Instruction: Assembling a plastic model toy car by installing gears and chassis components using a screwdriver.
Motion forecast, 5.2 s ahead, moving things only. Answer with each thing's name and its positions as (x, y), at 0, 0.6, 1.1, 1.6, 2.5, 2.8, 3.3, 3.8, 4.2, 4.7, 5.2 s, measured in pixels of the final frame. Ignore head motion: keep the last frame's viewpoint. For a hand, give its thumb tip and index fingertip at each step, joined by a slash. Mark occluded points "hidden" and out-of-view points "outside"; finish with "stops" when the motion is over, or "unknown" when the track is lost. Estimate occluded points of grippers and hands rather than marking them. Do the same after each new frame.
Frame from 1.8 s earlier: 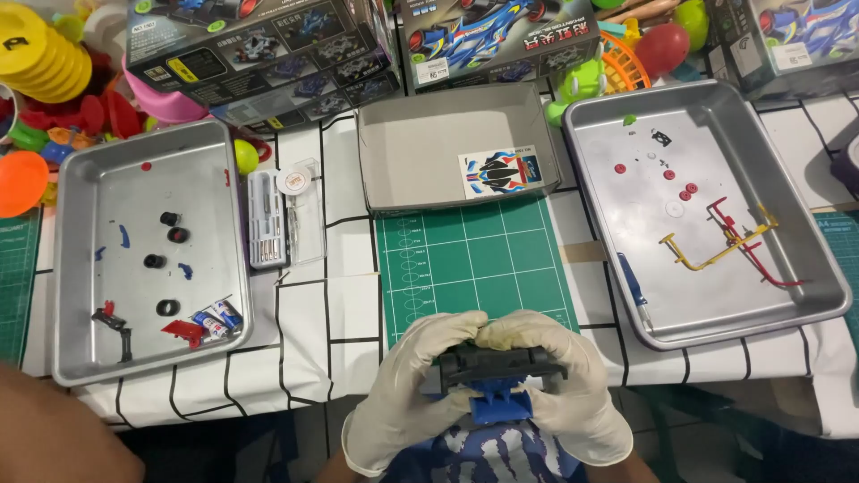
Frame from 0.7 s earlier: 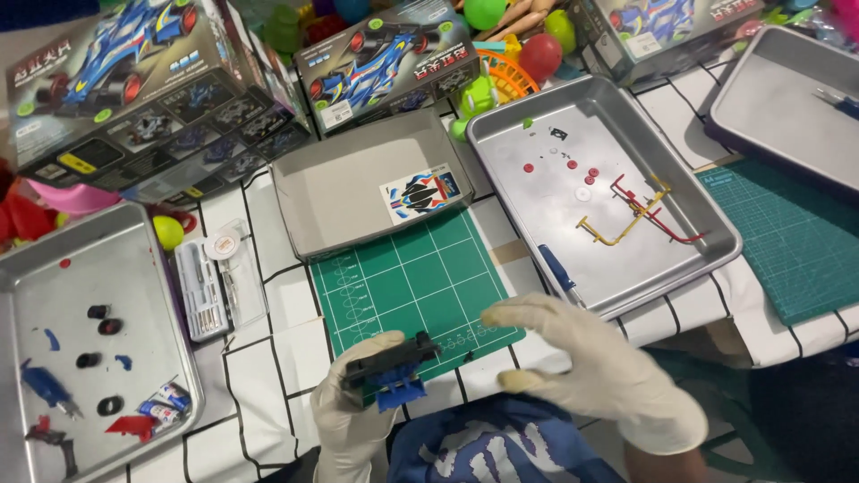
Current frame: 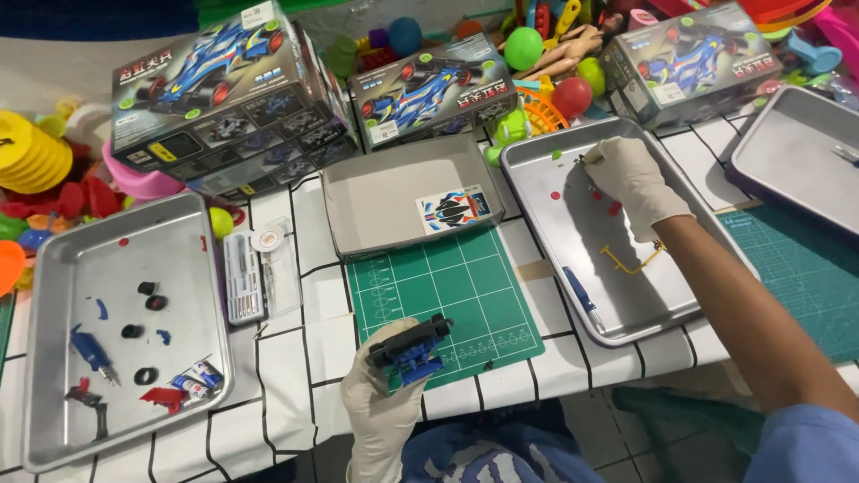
blue and black toy car: (411, 352) (435, 336) (461, 338) (463, 340) (464, 368) (464, 375) (474, 387) (465, 380) (457, 341) (430, 313) (404, 304)
small black plastic clip: (581, 160) (543, 281) hidden hidden hidden hidden hidden hidden hidden hidden hidden
left hand: (363, 380)/(402, 328) (445, 348)/(407, 321) (451, 345)/(439, 325) (449, 348)/(439, 327) (458, 360)/(449, 340) (467, 369)/(460, 355) (478, 399)/(453, 359) (462, 364)/(454, 350) (472, 368)/(437, 309) (418, 306)/(398, 274) (392, 308)/(364, 284)
right hand: (592, 166)/(588, 166) (560, 292)/(554, 292) (478, 340)/(491, 351) (476, 346)/(502, 362) (484, 378)/(477, 335) (495, 395)/(471, 366) (494, 389)/(477, 368) (495, 382)/(472, 362) (514, 324)/(504, 253) (456, 362)/(463, 308) (529, 340)/(530, 311)

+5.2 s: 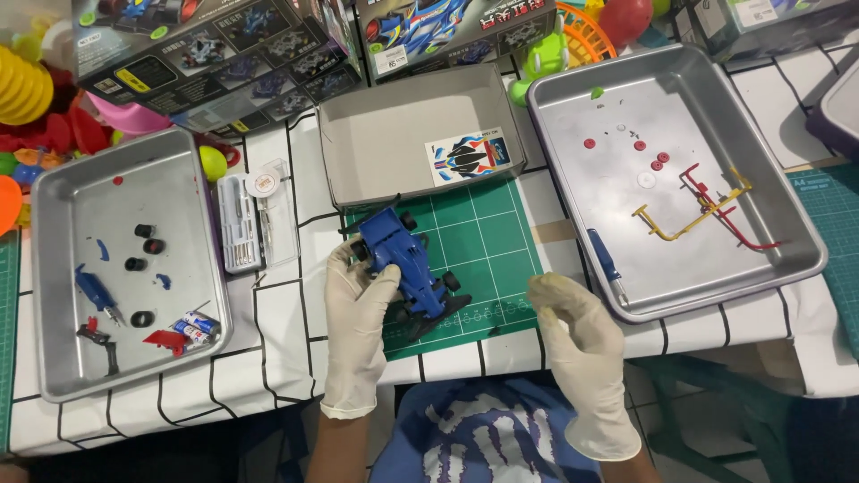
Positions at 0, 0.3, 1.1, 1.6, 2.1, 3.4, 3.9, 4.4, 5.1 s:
blue and black toy car: (407, 266) (413, 269) (416, 270) (415, 271) (416, 267) (403, 278) (430, 261) (437, 273) (432, 265)
red plastic sprue: (721, 216) (721, 216) (721, 216) (721, 216) (721, 216) (721, 216) (721, 216) (721, 216) (714, 183)
yellow plastic sprue: (693, 223) (693, 223) (693, 223) (693, 223) (693, 223) (693, 223) (693, 223) (678, 228) (674, 232)
left hand: (393, 269)/(364, 241) (405, 271)/(371, 230) (420, 281)/(367, 243) (429, 306)/(379, 254) (468, 317)/(400, 253) (433, 312)/(366, 262) (437, 320)/(421, 257) (424, 337)/(391, 249) (407, 320)/(369, 252)
right hand: (543, 312)/(547, 280) (493, 336)/(486, 315) (568, 265)/(558, 241) (480, 290)/(478, 278) (509, 303)/(499, 287) (478, 152)/(465, 173) (643, 208)/(627, 184) (684, 249)/(659, 235) (714, 197)/(707, 196)

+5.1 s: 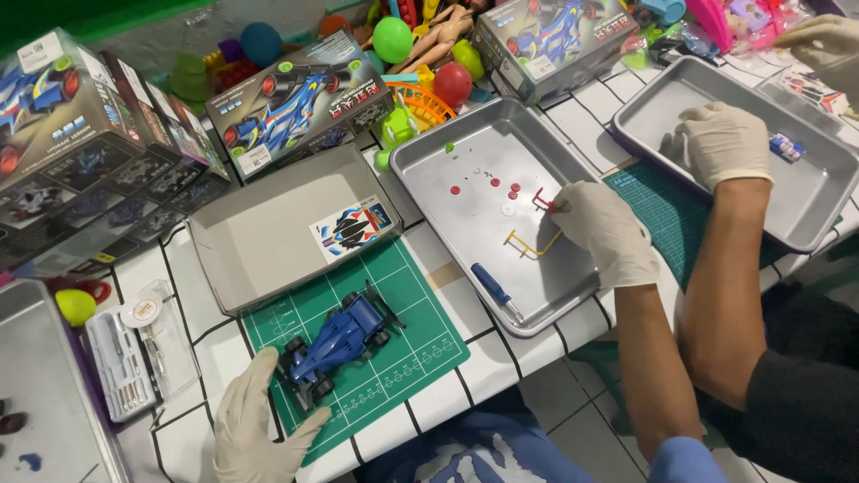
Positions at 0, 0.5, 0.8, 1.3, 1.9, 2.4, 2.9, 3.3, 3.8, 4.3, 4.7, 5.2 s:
small red guide roller: (515, 188) (515, 188) (515, 188) (512, 185) hidden hidden (371, 286) (363, 290) (366, 289) (369, 289) (368, 289) (357, 307)
red plastic sprue: (550, 207) (558, 226) (543, 234) (553, 249) stops
yellow plastic sprue: (542, 250) (546, 251) (529, 267) (538, 256) stops
left hand: (328, 408)/(270, 352) (320, 406)/(271, 355) (322, 409)/(272, 349) (307, 408)/(276, 347) (311, 406)/(276, 346) (318, 408)/(277, 349) (314, 402)/(273, 347) (315, 402)/(273, 346) stops
right hand: (560, 214)/(556, 213) (549, 211)/(543, 204) (536, 232)/(542, 219) (535, 189)/(506, 187) (529, 180)/(520, 182) (397, 300)/(385, 291) (376, 295)/(369, 263) (373, 298)/(369, 284) (375, 293)/(370, 284) (374, 298)/(372, 285) (382, 295)/(369, 278) (438, 297)/(420, 273)

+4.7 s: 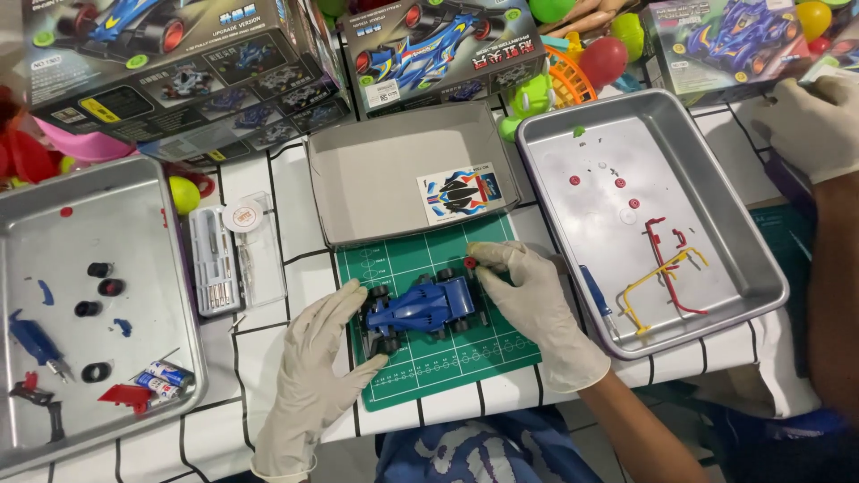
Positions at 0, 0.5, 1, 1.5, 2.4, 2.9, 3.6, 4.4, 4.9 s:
blue and black toy car: (421, 307) (421, 310) (432, 315) (431, 311) (425, 305) (430, 332) stops
small red guide roller: (471, 263) (488, 286) (488, 286) (488, 286) (488, 286) (488, 286) (469, 297) (471, 303) (474, 302)
left hand: (386, 358)/(366, 293) (393, 366)/(360, 290) (436, 364)/(403, 278) (442, 365)/(410, 275) (434, 335)/(422, 273) (431, 368)/(433, 301) stops
right hand: (478, 272)/(467, 250) (563, 297)/(559, 268) (630, 182)/(623, 164) (622, 167)/(619, 153) (620, 174)/(621, 157) (506, 306)/(511, 287) (487, 305)/(494, 297) (479, 307)/(484, 302) (478, 308)/(482, 300)

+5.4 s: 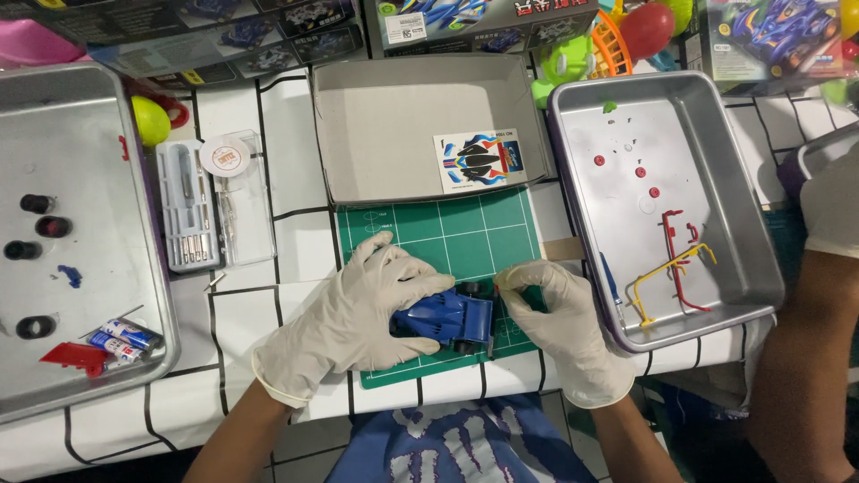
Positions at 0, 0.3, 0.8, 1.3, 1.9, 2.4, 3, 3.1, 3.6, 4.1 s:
blue-handled screwdriver: (612, 286) (612, 286) (612, 286) (612, 286) (612, 286) (609, 271) (619, 279) (580, 271) (553, 262) (551, 261)
left hand: (440, 349)/(449, 285) (439, 349)/(449, 286) (439, 349)/(449, 285) (440, 348)/(453, 284) (447, 380)/(450, 264) (495, 380)/(475, 281) (488, 380)/(493, 269) (499, 383)/(492, 289) (502, 375)/(482, 290) (502, 371)/(495, 275)
right hand: (497, 290)/(501, 281) (498, 289)/(503, 280) (510, 282)/(513, 270) (496, 289)/(498, 279) (645, 268)/(642, 250) (614, 269)/(642, 307) (640, 276)/(625, 249) (598, 285)/(575, 242) (561, 257)/(549, 251) (557, 254)/(547, 248)

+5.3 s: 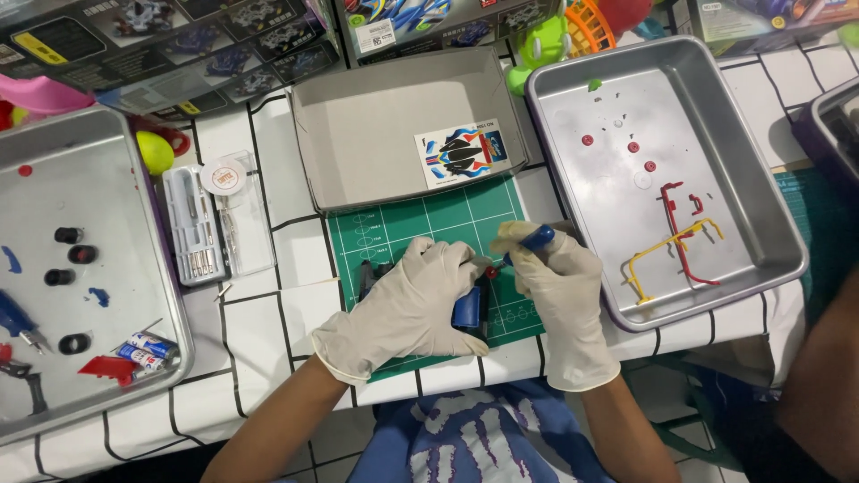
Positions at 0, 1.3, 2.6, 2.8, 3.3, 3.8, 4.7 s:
blue-handled screwdriver: (529, 246) (533, 246) (531, 243) (527, 248) (532, 242) (558, 250) (605, 230)
left hand: (490, 362)/(471, 279) (491, 361)/(473, 278) (488, 361)/(478, 271) (490, 361)/(477, 273) (490, 361)/(475, 277) (489, 357)/(476, 277) (458, 369)/(463, 241)
right hand: (512, 244)/(507, 232) (525, 240)/(512, 236) (515, 236)/(518, 239) (515, 247)/(504, 236) (514, 231)/(519, 236) (545, 241)/(551, 233) (646, 157)/(645, 148)

